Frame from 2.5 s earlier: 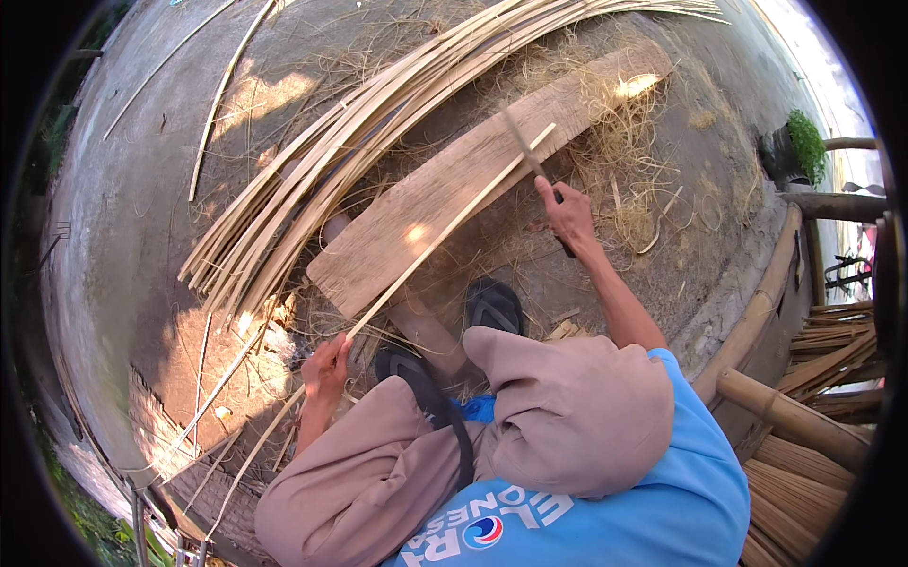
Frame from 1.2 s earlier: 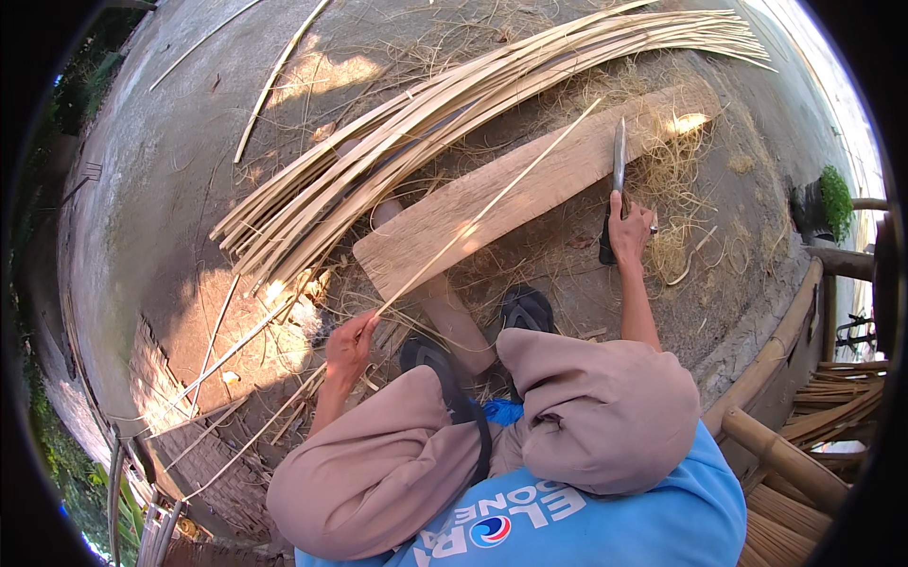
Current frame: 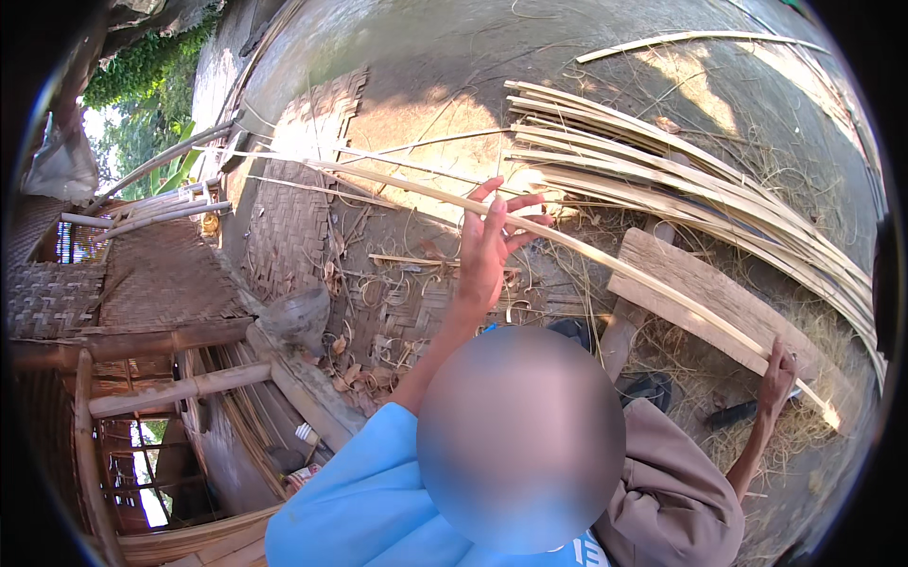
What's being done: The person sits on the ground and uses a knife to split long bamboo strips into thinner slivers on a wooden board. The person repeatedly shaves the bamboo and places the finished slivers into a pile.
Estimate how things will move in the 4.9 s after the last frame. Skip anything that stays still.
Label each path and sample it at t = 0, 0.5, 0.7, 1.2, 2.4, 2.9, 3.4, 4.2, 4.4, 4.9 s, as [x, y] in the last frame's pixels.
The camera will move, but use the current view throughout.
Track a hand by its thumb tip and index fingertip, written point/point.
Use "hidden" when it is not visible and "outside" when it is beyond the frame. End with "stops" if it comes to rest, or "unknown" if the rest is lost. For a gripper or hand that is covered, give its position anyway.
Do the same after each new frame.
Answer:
knife with black handle: [748, 408] [748, 408] [748, 408] [748, 408] [772, 401] [776, 408] [775, 407] [773, 428] [759, 461] [786, 374]
thin bamboo strip: [532, 227] [404, 230] [373, 225] [367, 227] [500, 218] stops
long flat bamboo strip: hidden hidden hidden hidden hidden hidden [747, 212] [778, 227] [795, 245] [770, 349]
left hand: [497, 201]/[509, 183] [528, 287]/[533, 284] [463, 254]/[465, 253] [514, 287]/[524, 289] [592, 206]/[584, 203] [614, 164]/[578, 176] [608, 179]/[600, 172] [632, 166]/[600, 165] [635, 210]/[612, 219] [602, 319]/[580, 324]
right hand: [779, 342]/[771, 366] [575, 345]/[587, 337] [589, 360]/[601, 354] [573, 343]/[570, 341] [725, 399]/[735, 415] [726, 401]/[732, 414] [727, 402]/[733, 414] [758, 423]/[743, 416] [755, 457]/[741, 443] [758, 389]/[749, 408]

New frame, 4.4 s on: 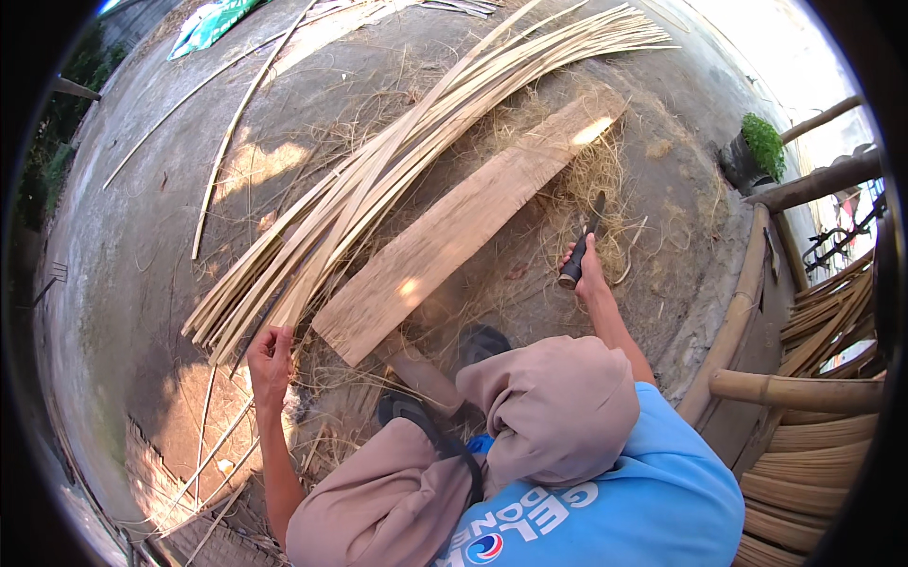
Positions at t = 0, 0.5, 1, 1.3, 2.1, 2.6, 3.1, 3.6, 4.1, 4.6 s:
knife with black handle: [585, 238] [497, 204] [471, 247] [503, 210] [463, 257] [413, 348] [523, 206] [557, 170] [515, 183] [460, 265]
long flat bamboo strip: [383, 159] [479, 207] [476, 217] [478, 222] [451, 246] [467, 211] [470, 231] [460, 237] [480, 210] [470, 236]
left hand: [287, 326]/[291, 346] [382, 381]/[382, 400] [388, 374]/[384, 400] [369, 404]/[366, 430] [314, 493]/[318, 508] [364, 400]/[364, 422] [340, 458]/[345, 478] [332, 488]/[337, 507] [358, 425]/[361, 445] [352, 428]/[353, 447]
right hand: [590, 231]/[570, 246] [515, 227]/[534, 237] [484, 289]/[508, 293] [510, 248]/[531, 258] [502, 267]/[523, 266] [462, 327]/[485, 323] [516, 237]/[536, 253] [554, 184]/[566, 210] [525, 214]/[547, 228] [496, 252]/[519, 257]

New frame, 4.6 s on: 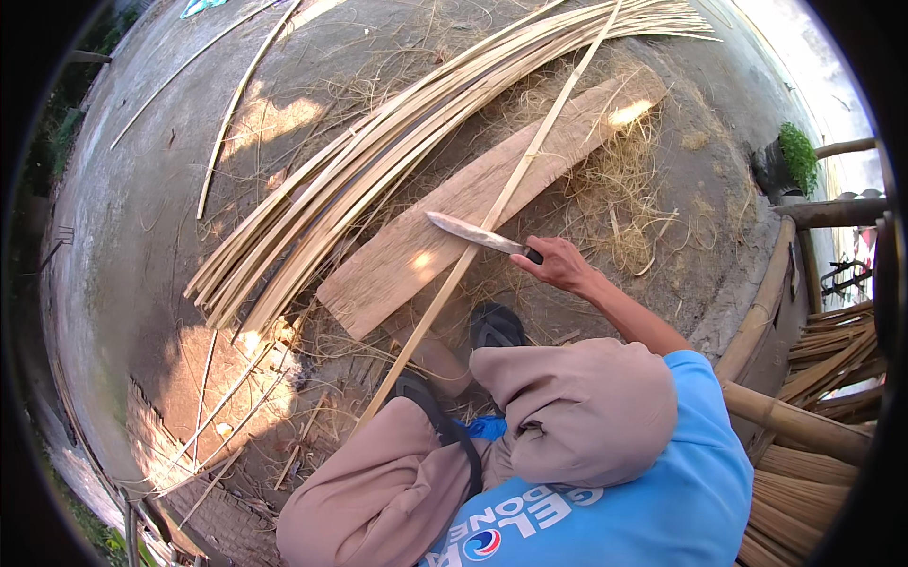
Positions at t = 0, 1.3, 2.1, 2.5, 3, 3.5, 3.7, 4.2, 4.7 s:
knife with black handle: [487, 238] [579, 146] [470, 250] [473, 250] [438, 318] [468, 246] [595, 135] [522, 195] [499, 196]
long flat bamboo strip: [499, 206] [490, 207] [507, 176] [512, 158] [495, 170] [488, 180] [488, 197] [485, 176] [494, 165]
left hand: [354, 395]/[355, 415] [341, 420]/[342, 434] [395, 338]/[402, 362] [406, 313]/[408, 341] [393, 327]/[388, 354] [363, 362]/[355, 387] [336, 413]/[332, 436] [360, 369]/[364, 391] [394, 330]/[395, 351]
right hand: [526, 227]/[548, 235] [588, 165]/[601, 190] [506, 243]/[526, 256] [494, 288]/[516, 285] [481, 316]/[500, 305] [507, 245]/[530, 241] [587, 148]/[603, 169] [528, 218]/[540, 237] [513, 237]/[536, 250]

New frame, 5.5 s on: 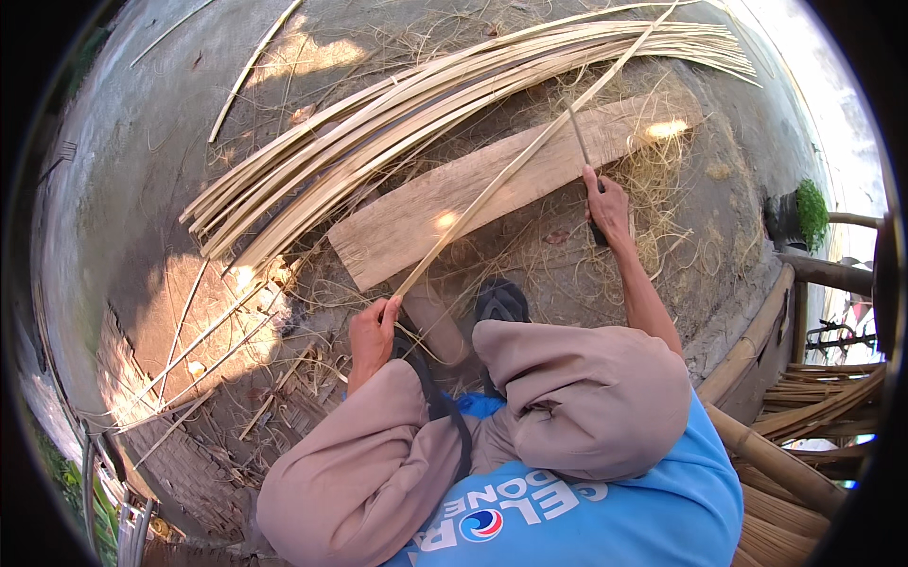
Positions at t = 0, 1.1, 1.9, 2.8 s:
knife with black handle: [586, 162] [577, 161] [450, 257] [445, 248]
long flat bamboo strip: [528, 153] [514, 147] [514, 131] [497, 141]
left hand: [396, 298]/[392, 318] [376, 296]/[371, 319] [518, 138]/[501, 144] [517, 134]/[501, 138]
right hand: [573, 178]/[581, 207] [574, 185]/[589, 209] [471, 292]/[474, 302] [461, 291]/[459, 281]

